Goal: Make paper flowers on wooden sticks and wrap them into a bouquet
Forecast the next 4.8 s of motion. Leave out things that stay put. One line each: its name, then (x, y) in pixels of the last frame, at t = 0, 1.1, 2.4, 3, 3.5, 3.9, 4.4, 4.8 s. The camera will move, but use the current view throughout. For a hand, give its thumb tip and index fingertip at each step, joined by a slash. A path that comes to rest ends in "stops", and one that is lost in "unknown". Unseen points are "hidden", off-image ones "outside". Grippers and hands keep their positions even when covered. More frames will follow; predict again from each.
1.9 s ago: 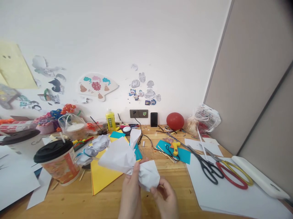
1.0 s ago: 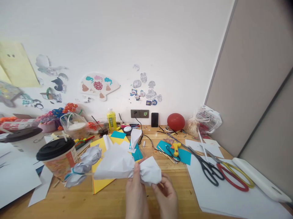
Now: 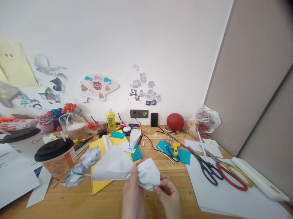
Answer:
white wrapping paper: (127, 168) (149, 165) (151, 151) (150, 155) (148, 155) (147, 153) (137, 150) (138, 150)
blue and white paper flower on a stick: (75, 176) (141, 125) (151, 121) (151, 120) (151, 121) (148, 121) (125, 121) (131, 122)
white paper flower on a stick: (91, 157) (132, 127) (143, 127) (142, 128) (141, 129) (138, 129) (121, 128) hidden
left hand: (137, 163)/(143, 160) (156, 172)/(160, 183) (154, 160)/(153, 159) (153, 163)/(153, 159) (153, 163)/(152, 160) (152, 160)/(153, 155) (142, 154)/(145, 154) (144, 154)/(147, 152)
right hand: (154, 186)/(154, 189) (165, 175)/(155, 172) (154, 158)/(151, 154) (154, 160)/(154, 165) (151, 161)/(153, 164) (150, 163)/(151, 161) (156, 169)/(150, 159) (155, 166)/(149, 162)

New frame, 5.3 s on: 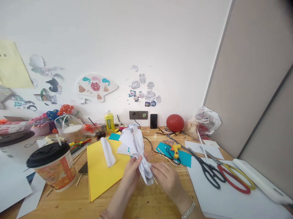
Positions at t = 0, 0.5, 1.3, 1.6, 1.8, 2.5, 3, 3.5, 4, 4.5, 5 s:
blue and white paper flower on a stick: (133, 127) (134, 130) (131, 129) (131, 129) (129, 129) (129, 127) (131, 126) (129, 128) (131, 128) (132, 127) (124, 122)
left hand: (144, 156)/(145, 156) (144, 156)/(148, 157) (145, 156)/(148, 155) (145, 156)/(147, 155) (145, 156)/(147, 156) (145, 158)/(147, 156) (146, 158)/(150, 157) (145, 158)/(149, 157) (147, 159)/(150, 159) (148, 161)/(151, 160) (145, 159)/(146, 158)
right hand: (155, 172)/(147, 168) (155, 170)/(152, 171) (157, 168)/(152, 165) (156, 169)/(152, 167) (158, 169)/(153, 166) (156, 172)/(152, 159) (157, 170)/(153, 157) (159, 169)/(155, 161) (160, 170)/(154, 163) (159, 172)/(154, 160) (160, 167)/(153, 158)

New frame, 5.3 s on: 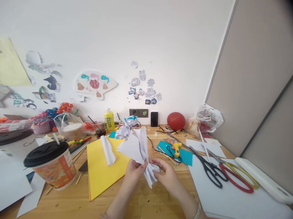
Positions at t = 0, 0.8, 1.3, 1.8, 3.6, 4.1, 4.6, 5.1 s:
white wrapping paper: (139, 155) (146, 161) (146, 164) (145, 159) (138, 157) (143, 161) stops
blue and white paper flower on a stick: (131, 122) (153, 119) (156, 123) (149, 118) (141, 120) (148, 122) (154, 124) (157, 125)
white paper flower on a stick: (124, 131) (141, 127) (141, 131) (138, 127) (131, 134) (136, 135) (139, 133) (142, 135)
left hand: (148, 160)/(148, 159) (150, 170)/(152, 165) (150, 176)/(153, 171) (150, 167)/(152, 160) (143, 166)/(139, 172) (150, 165)/(147, 162) (152, 168)/(151, 163) (153, 169)/(151, 165)
right hand: (151, 173)/(150, 160) (156, 149)/(153, 154) (160, 153)/(155, 157) (150, 166)/(146, 156) (144, 168)/(140, 175) (152, 143)/(154, 136) (155, 129)/(151, 123) (159, 128)/(158, 117)

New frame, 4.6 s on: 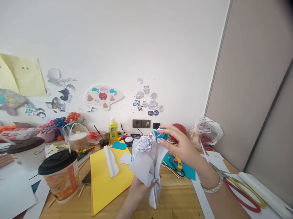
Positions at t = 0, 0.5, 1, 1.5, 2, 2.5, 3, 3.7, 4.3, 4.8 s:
white wrapping paper: (149, 170) (150, 172) (155, 179) (155, 179) (154, 178) (151, 174) (149, 171) (146, 167) (150, 163) (149, 164)
blue and white paper flower on a stick: (159, 135) (162, 136) (165, 144) (169, 136) (173, 139) (166, 144) (156, 136) (145, 128) (152, 127) (154, 130)
white paper flower on a stick: (145, 144) (147, 145) (154, 146) (157, 140) (159, 144) (156, 147) (147, 142) (138, 137) (144, 134) (142, 140)
left hand: (158, 179)/(155, 175) (158, 181)/(155, 177) (160, 194)/(158, 186) (155, 195)/(159, 188) (155, 193)/(157, 183) (155, 186)/(156, 175) unknown
right hand: (161, 140)/(158, 135) (165, 139)/(163, 129) (160, 153)/(149, 141) (163, 143)/(154, 136) (170, 151)/(158, 140) (171, 145)/(160, 155) (184, 154)/(177, 146) (153, 174)/(146, 168) (153, 169)/(151, 167) (153, 170)/(151, 167)

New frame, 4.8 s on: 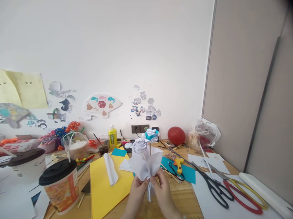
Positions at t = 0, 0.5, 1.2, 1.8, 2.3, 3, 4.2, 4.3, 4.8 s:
white wrapping paper: (147, 169) (137, 180) (147, 168) (147, 167) (154, 176) (159, 179) (130, 171) (129, 171) (131, 173)
blue and white paper flower on a stick: (152, 135) (112, 173) (146, 134) (143, 133) (162, 137) (175, 129) hidden hidden hidden
white paper flower on a stick: (140, 146) (117, 158) (137, 143) (135, 141) (149, 143) (166, 132) (149, 163) (148, 165) (148, 168)
left hand: (150, 177)/(149, 170) (150, 178)/(154, 175) (152, 177)/(152, 174) (150, 174)/(149, 170) (157, 186)/(155, 182) (160, 191)/(159, 185) (141, 169)/(139, 168) (139, 169)/(140, 169) (142, 170)/(138, 180)
right hand: (151, 175)/(150, 173) (153, 182)/(150, 175) (153, 173)/(152, 173) (156, 168)/(152, 168) (161, 147)/(158, 146) (163, 139)/(162, 140) unknown

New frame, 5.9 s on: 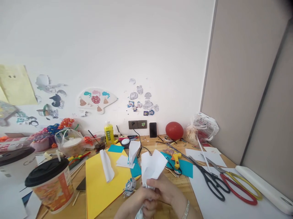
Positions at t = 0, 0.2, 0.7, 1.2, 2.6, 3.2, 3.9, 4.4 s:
white wrapping paper: (151, 174) (153, 175) (158, 179) (160, 183) (215, 155) (216, 161) stops
blue and white paper flower on a stick: (130, 187) (130, 187) (130, 187) (130, 187) (130, 187) (140, 173) (149, 161) (140, 146)
white paper flower on a stick: (145, 164) (145, 164) (145, 164) (145, 164) (145, 164) (145, 163) (141, 154) (153, 145)
left hand: (158, 198)/(150, 199) (156, 200)/(151, 202) (161, 186)/(157, 193) (167, 198)/(160, 197) (146, 169)/(150, 175) unknown
right hand: (148, 183)/(144, 171) (155, 187)/(144, 173) (154, 167)/(160, 177) (164, 156)/(170, 167) (210, 154)/(214, 154) (144, 181)/(151, 189) (147, 170)/(150, 177) (149, 168)/(147, 167)

